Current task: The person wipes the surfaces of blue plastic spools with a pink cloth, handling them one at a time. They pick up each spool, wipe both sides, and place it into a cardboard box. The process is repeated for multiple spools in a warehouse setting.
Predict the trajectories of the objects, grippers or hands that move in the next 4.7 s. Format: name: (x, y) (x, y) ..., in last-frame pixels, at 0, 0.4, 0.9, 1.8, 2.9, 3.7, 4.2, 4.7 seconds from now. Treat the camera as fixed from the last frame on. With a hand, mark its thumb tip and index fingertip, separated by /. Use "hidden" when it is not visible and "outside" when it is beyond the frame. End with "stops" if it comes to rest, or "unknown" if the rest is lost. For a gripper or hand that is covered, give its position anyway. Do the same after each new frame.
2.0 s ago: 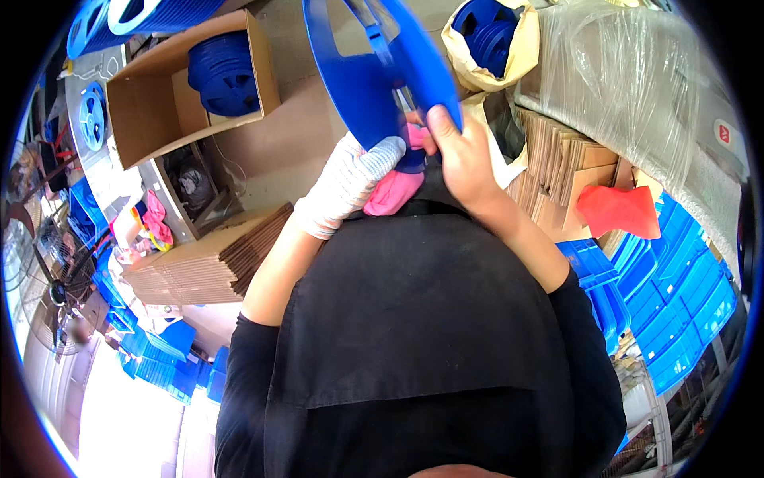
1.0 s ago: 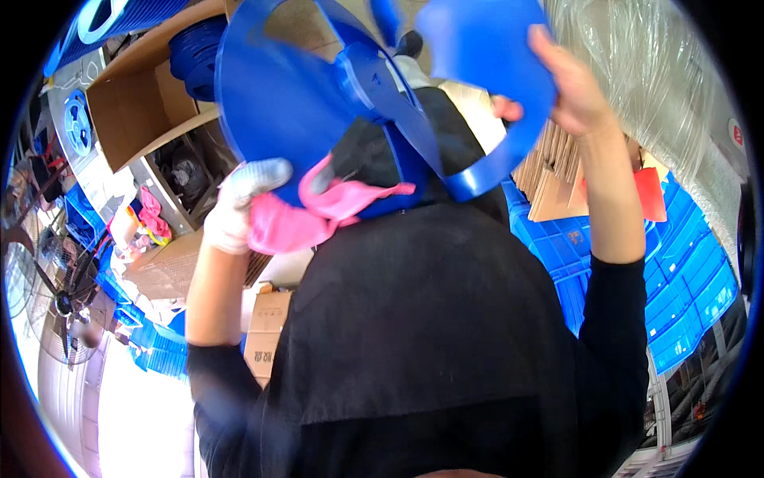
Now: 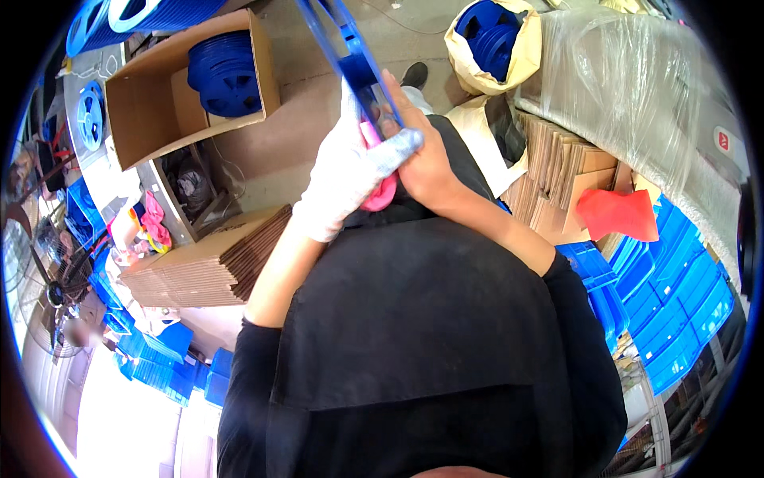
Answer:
pink cloth: (378, 185) (380, 201) (328, 217) (392, 124) (397, 59) (463, 18) (495, 20) (400, 29)
blue plastic spool: (357, 66) (374, 89) (390, 119) (517, 36) (481, 55) hidden hidden hidden
yellow woven sack: (493, 45) (493, 45) (493, 45) (493, 45) (493, 45) (526, 32) (523, 46) (509, 54)
left hand: (413, 130)/(381, 76) (386, 158)/(396, 136) (329, 176)/(345, 151) (406, 121)/(397, 95) (412, 49)/(403, 44) (470, 15)/(463, 13) (496, 21)/(489, 22) (407, 20)/(402, 21)
right hand: (381, 126)/(384, 80) (438, 97)/(408, 102) (470, 84)/(431, 89) (537, 56)/(538, 57) (487, 55)/(500, 68) (527, 96)/(527, 97) (528, 118)/(525, 115) (529, 99)/(546, 111)

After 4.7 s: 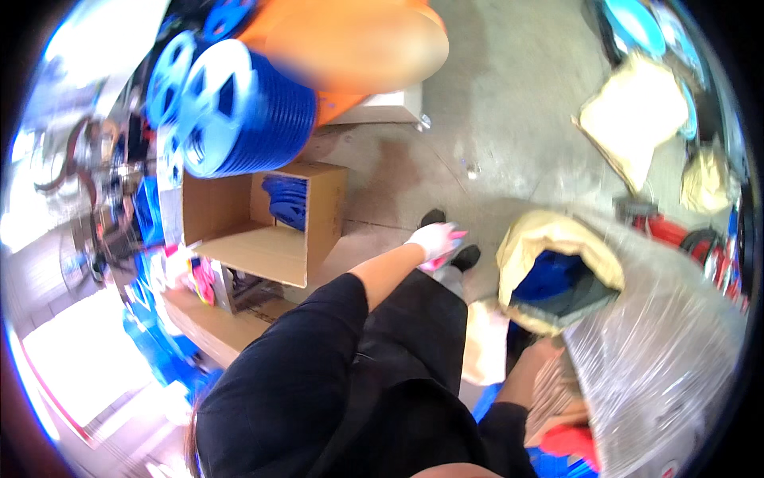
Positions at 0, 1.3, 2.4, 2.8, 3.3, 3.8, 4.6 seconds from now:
pink cloth: (444, 250) (318, 313) (247, 274) (191, 275) (181, 263) (187, 271) (212, 338)
stack of blue plastic spools: (245, 110) (279, 83) (173, 182) (186, 178) (167, 227) (179, 226) (208, 228)
blue plastic spool: hidden (297, 62) (203, 180) (210, 161) (187, 201) (183, 202) (187, 233)
left hand: (455, 243)/(451, 238) (302, 295)/(308, 298) (220, 274)/(226, 264) (201, 268)/(175, 258) (206, 288)/(201, 275) (208, 287)/(196, 271) (194, 315)/(202, 301)
right hand: (552, 330)/(565, 342) (339, 107)/(337, 98) (160, 92)/(197, 118) (197, 90)/(229, 121) (143, 195)/(172, 203) (115, 162)/(140, 174) (208, 166)/(222, 179)

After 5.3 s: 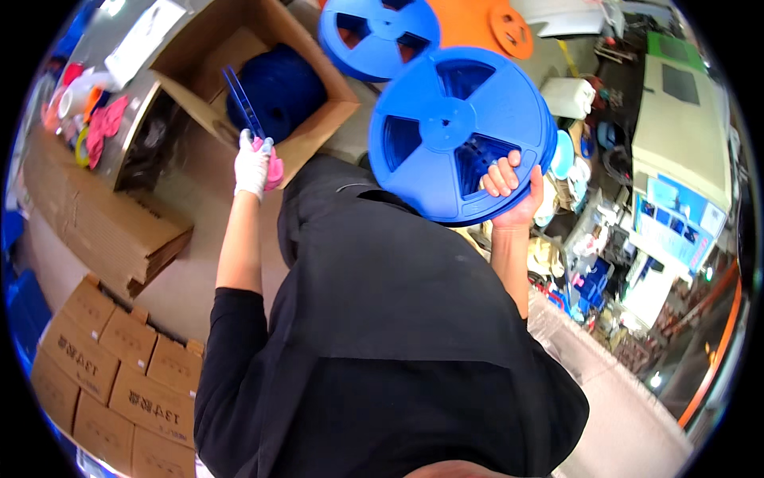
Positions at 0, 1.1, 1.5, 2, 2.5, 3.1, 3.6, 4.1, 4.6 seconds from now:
pink cloth: (272, 167) (402, 139) (376, 156) (369, 106) (355, 181) (326, 193) (269, 160) (345, 111) (332, 118)
stack of blue plastic spools: (460, 134) (452, 129) (464, 141) (497, 135) (501, 152) (473, 161) (476, 148) (478, 124) (485, 126)
blue plastic spool: (445, 123) (436, 131) (456, 140) (510, 126) (438, 73) (379, 73) (232, 104) (268, 97) (268, 97)
blue plastic spool: hidden hidden hidden hidden (497, 144) (461, 154) (465, 139) (494, 124) (480, 110)
left hand: (270, 140)/(252, 129) (416, 141)/(413, 127) (392, 126)/(388, 115) (369, 161)/(415, 141) (350, 141)/(356, 133) (307, 153)/(320, 143) (261, 133)/(250, 129) (357, 159)/(389, 146) (349, 156)/(375, 136)
right hand: (542, 167)/(518, 162) (546, 194)/(512, 190) (556, 213)/(527, 205) (586, 203)/(567, 194) (548, 152)/(527, 147) (532, 158)/(512, 157) (548, 176)/(523, 173) (582, 206)/(558, 201) (584, 180)/(550, 156)

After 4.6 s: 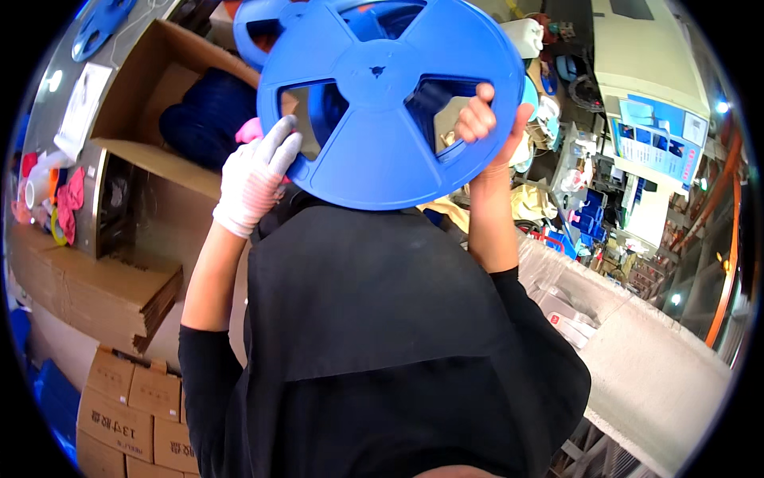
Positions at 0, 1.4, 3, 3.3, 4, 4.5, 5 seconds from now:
pink cloth: (251, 133) (220, 238) (355, 112) (374, 111) (377, 129) (402, 102) (327, 115)
stack of blue plastic spools: (406, 86) (410, 122) (385, 96) (403, 103) (463, 80) (466, 60) (475, 64)
blue plastic spool: (377, 72) (203, 123) (196, 139) stops
blue plastic spool: hidden (397, 117) (370, 90) (387, 96) (455, 64) (457, 39) (482, 53)
left hand: (281, 163)/(298, 135) (192, 219)/(194, 205) (361, 114)/(360, 94) (369, 107)/(368, 95) (392, 155)/(401, 138) (425, 131)/(437, 115) (326, 114)/(332, 95)
right hand: (536, 111)/(487, 96) (483, 109)/(456, 117) (529, 133)/(485, 143) (530, 145)/(488, 154) (579, 143)/(547, 134) (591, 139)/(556, 129) (595, 151)/(567, 146)

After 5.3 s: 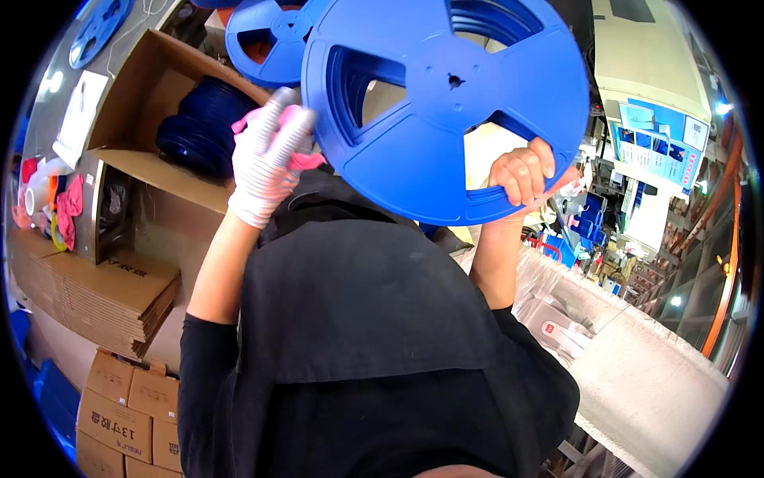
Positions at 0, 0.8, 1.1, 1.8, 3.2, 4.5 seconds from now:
pink cloth: (290, 137) (334, 185) (348, 188) (325, 196) (241, 137) (322, 225)
stack of blue plastic spools: (451, 90) (391, 155) (390, 166) (395, 160) (404, 103) (454, 240)
blue plastic spool: (455, 81) (387, 136) (389, 149) (398, 148) (412, 86) (417, 148)
left hand: (301, 137)/(304, 107) (332, 231)/(351, 202) (340, 236)/(364, 206) (323, 246)/(343, 229) (281, 165)/(307, 138) (331, 188)/(333, 178)
right hand: (581, 176)/(551, 174) (512, 163)/(484, 174) (505, 180)/(481, 198) (505, 184)/(482, 200) (538, 150)/(514, 156) (481, 232)/(461, 232)

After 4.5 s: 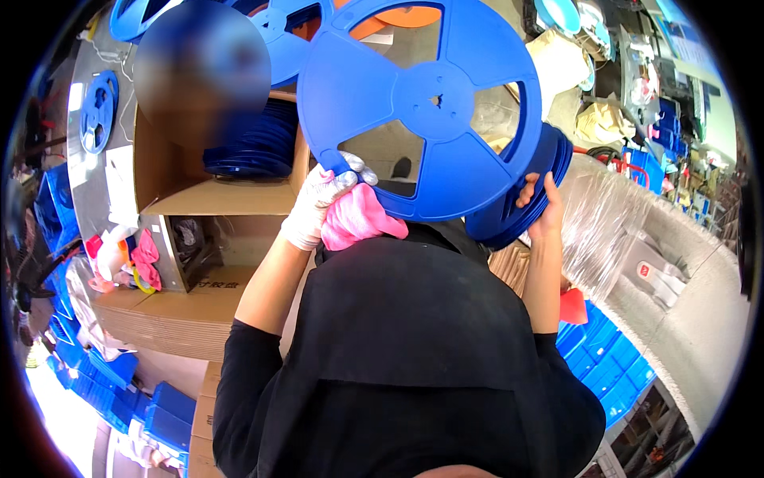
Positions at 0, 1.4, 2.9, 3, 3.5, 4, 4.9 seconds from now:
pink cloth: (358, 217) (440, 195) (297, 156) (284, 147) (295, 225) (282, 242) (276, 201)
stack of blue plastic spools: (522, 188) (531, 271) (452, 97) (440, 91) (461, 123) (443, 140) (423, 78)
blue plastic spool: (436, 102) (508, 181) hidden hidden hidden hidden hidden
blue plastic spool: hidden (538, 267) (429, 83) (417, 84) (254, 91) (233, 118) (220, 185)
left hand: (354, 177)/(357, 164) (459, 184)/(449, 176) (330, 184)/(342, 160) (323, 187)/(331, 162) (267, 206)/(269, 187) (257, 221)/(259, 202) (271, 189)/(242, 176)
right hand: (550, 173)/(528, 177) (534, 289)/(519, 281) (611, 147)/(562, 128) (604, 144)/(550, 125) (473, 104)/(460, 121) (459, 114)/(455, 132) (565, 95)/(522, 104)

